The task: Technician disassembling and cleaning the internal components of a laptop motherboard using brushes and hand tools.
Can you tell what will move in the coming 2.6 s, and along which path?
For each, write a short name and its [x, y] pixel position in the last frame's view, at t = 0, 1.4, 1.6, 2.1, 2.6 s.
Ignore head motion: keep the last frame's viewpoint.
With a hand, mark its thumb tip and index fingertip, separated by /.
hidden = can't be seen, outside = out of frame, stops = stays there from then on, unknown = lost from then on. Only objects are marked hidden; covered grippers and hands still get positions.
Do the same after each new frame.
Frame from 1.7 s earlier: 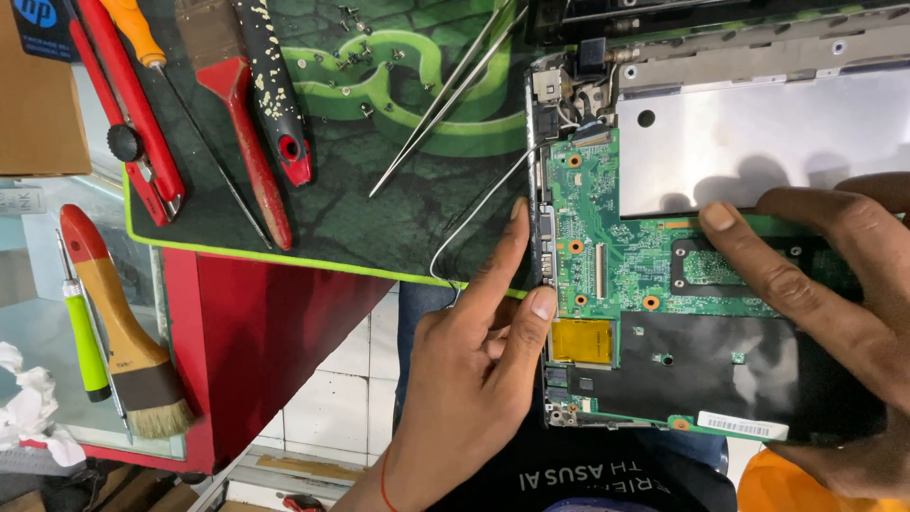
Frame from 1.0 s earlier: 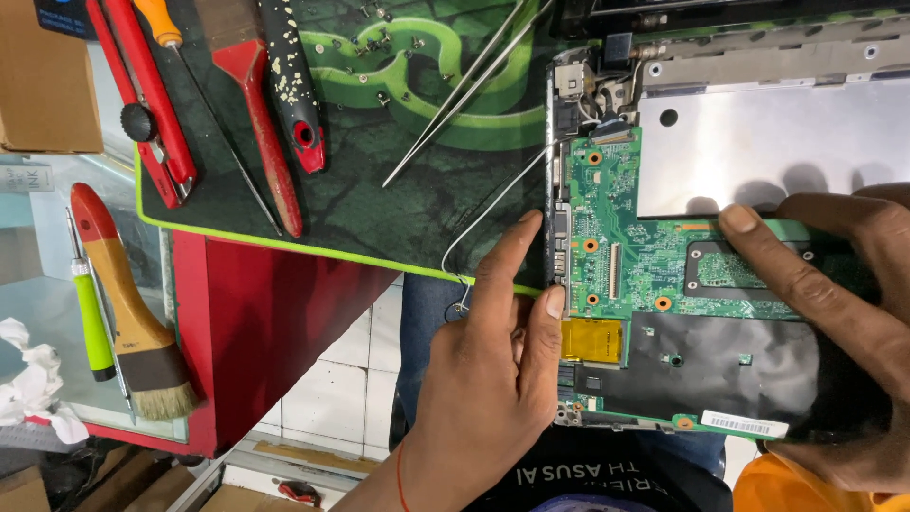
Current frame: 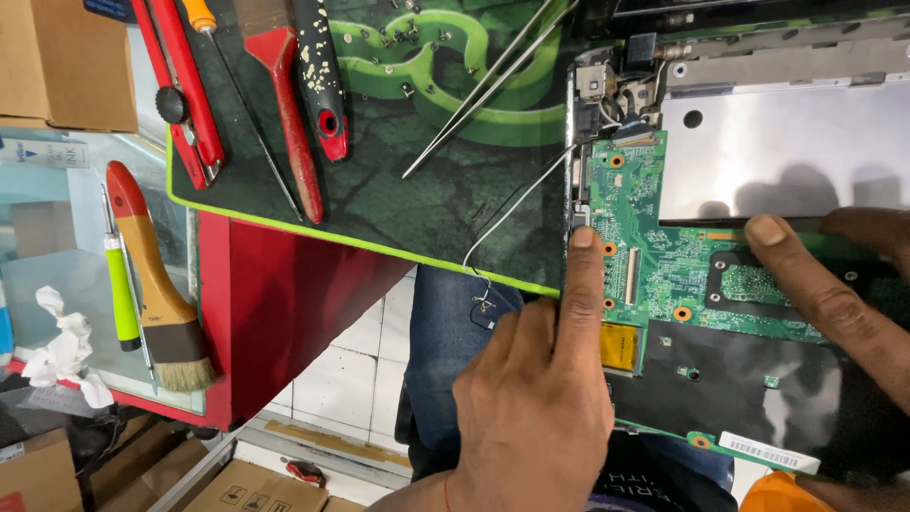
left hand: [563, 334]/[583, 237] [553, 344]/[553, 284] [555, 350]/[562, 289] [557, 353]/[553, 262] [561, 347]/[562, 216]
right hand: [748, 420]/[754, 232] [757, 460]/[751, 217] [789, 468]/[757, 220] [748, 463]/[755, 217] [761, 452]/[744, 213]

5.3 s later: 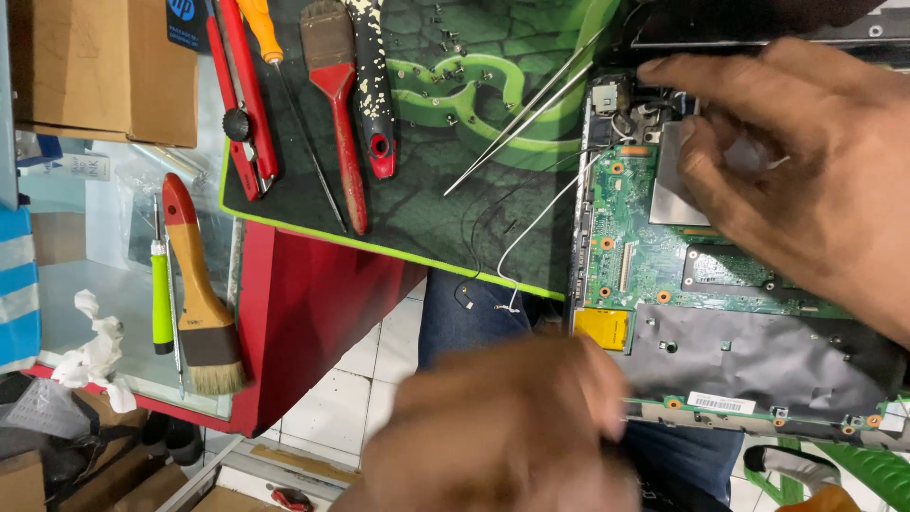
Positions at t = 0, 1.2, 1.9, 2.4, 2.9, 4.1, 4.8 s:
right hand: [677, 128]/[657, 84] [643, 126]/[649, 115] [647, 126]/[646, 82] [641, 114]/[633, 85] [644, 120]/[641, 85] [648, 108]/[641, 82] [645, 109]/[645, 80]

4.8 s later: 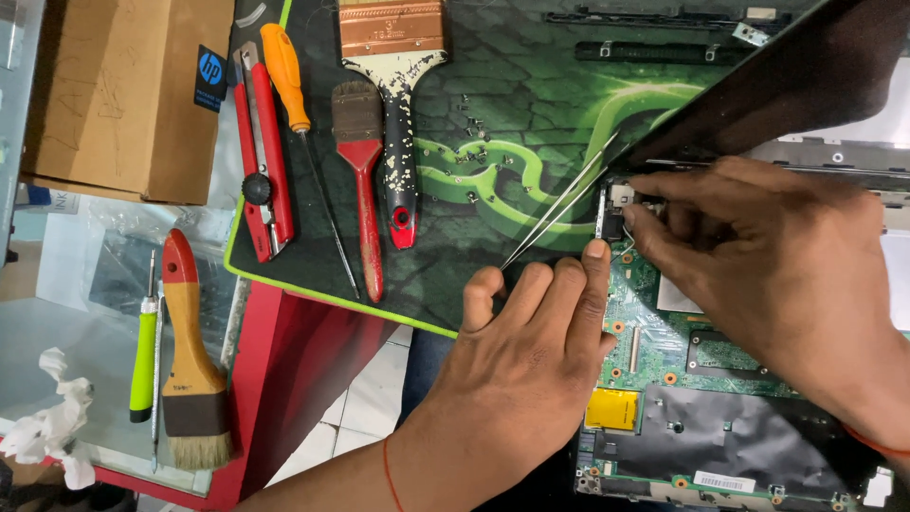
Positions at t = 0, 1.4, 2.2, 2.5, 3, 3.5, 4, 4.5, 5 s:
left hand: [603, 332]/[600, 249] [592, 238]/[624, 195] [615, 222]/[628, 191] [593, 231]/[623, 187] [602, 239]/[621, 193] [636, 250]/[627, 200] [604, 222]/[609, 243] [622, 223]/[612, 239] [633, 229]/[619, 244]
right hand: [636, 205]/[637, 180] [655, 272]/[637, 221] [654, 284]/[632, 206] [662, 280]/[632, 204] [659, 271]/[640, 199] [664, 261]/[664, 228] [668, 259]/[669, 231] [657, 253]/[664, 240] [661, 243]/[667, 238]

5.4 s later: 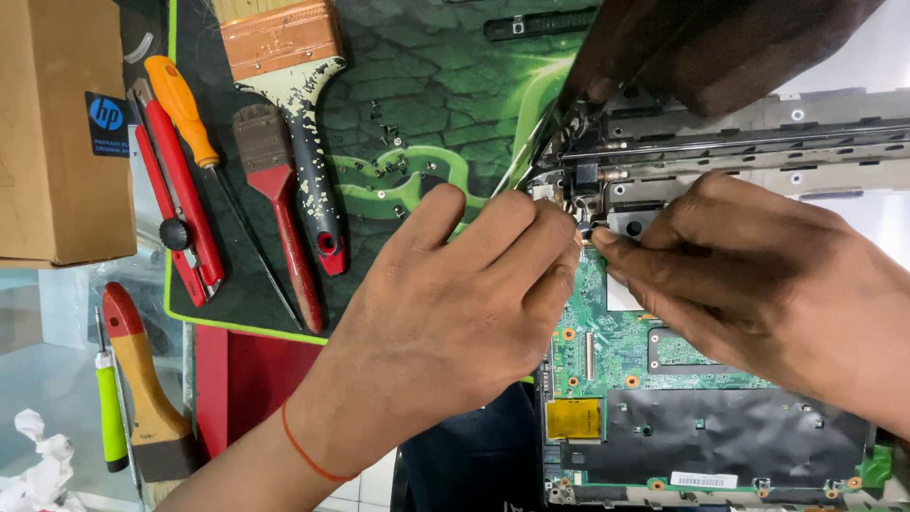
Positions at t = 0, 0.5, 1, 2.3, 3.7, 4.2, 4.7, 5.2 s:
thin white antenna wire: hidden hidden hidden hidden hidden [550, 242] [517, 262] [474, 314]
left hand: [548, 237]/[541, 255] [537, 241]/[570, 234] [531, 257]/[567, 236] [545, 258]/[571, 252] [543, 256]/[572, 246] [539, 265]/[554, 223] [548, 352]/[551, 321] [378, 372]/[373, 361]
right hand: [632, 274]/[615, 246] [613, 274]/[602, 231] [616, 269]/[602, 223] [615, 265]/[607, 232] [610, 270]/[604, 237] [606, 289]/[603, 237] [604, 281]/[576, 232] [609, 275]/[573, 223]

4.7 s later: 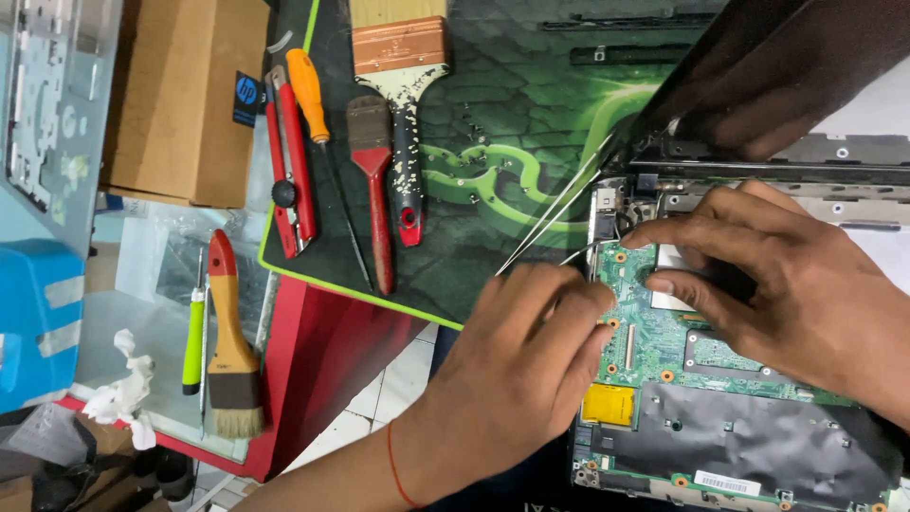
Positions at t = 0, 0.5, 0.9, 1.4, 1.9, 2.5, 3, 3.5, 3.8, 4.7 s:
lime green screwdriver: [195, 331] [195, 331] [195, 331] [178, 315] [165, 326] [410, 266] [432, 240] [509, 289] [541, 283] [519, 268]
thin white antenna wire: [574, 256] [529, 297] stops
left hand: [600, 328]/[605, 302] [447, 329]/[443, 319] [291, 327]/[293, 313] [183, 320]/[167, 327] [167, 341]/[144, 323] [411, 287]/[413, 253] [426, 261]/[428, 230] [482, 311]/[482, 284] [519, 305]/[520, 274] [495, 265]/[506, 255]
right hand: [650, 285]/[629, 239] [655, 281]/[625, 232] [681, 250]/[668, 230] [614, 241]/[614, 228] [614, 233]/[610, 213] [618, 230]/[612, 220] [621, 233]/[617, 223] [635, 248]/[607, 217] [629, 264]/[623, 241] [786, 184]/[614, 193]

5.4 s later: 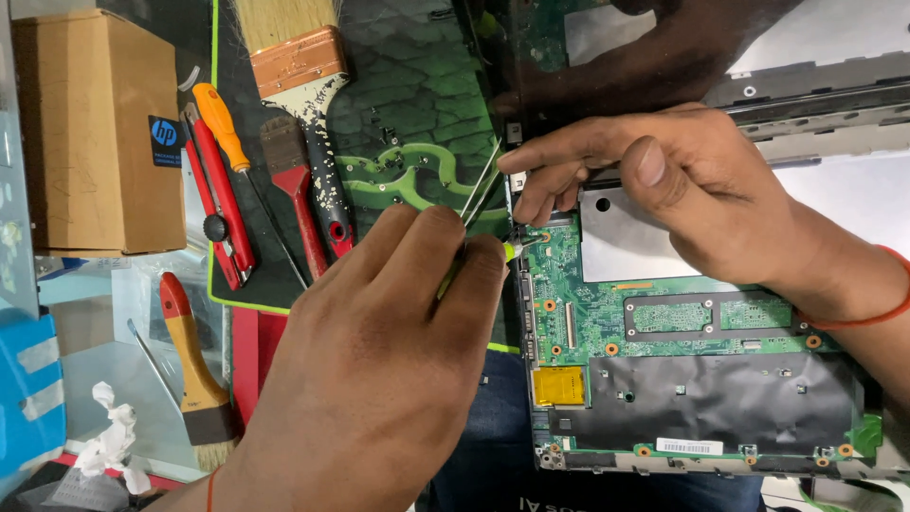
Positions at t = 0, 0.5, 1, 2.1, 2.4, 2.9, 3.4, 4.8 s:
lime green screwdriver: [503, 253] hidden hidden [449, 235] [434, 228] [244, 223] [193, 243] [226, 279]
left hand: [471, 281]/[476, 259] [584, 246]/[584, 274] [613, 245]/[617, 179] [417, 258]/[443, 228] [350, 206]/[365, 180] [237, 227]/[235, 211] [187, 246]/[191, 242] [220, 294]/[208, 270]
right hand: [632, 157]/[511, 165] [636, 151]/[517, 166] [645, 159]/[520, 167] [597, 203]/[515, 166] [529, 227]/[521, 208] [461, 228]/[472, 212] [449, 167]/[426, 146] [424, 179]/[436, 212]

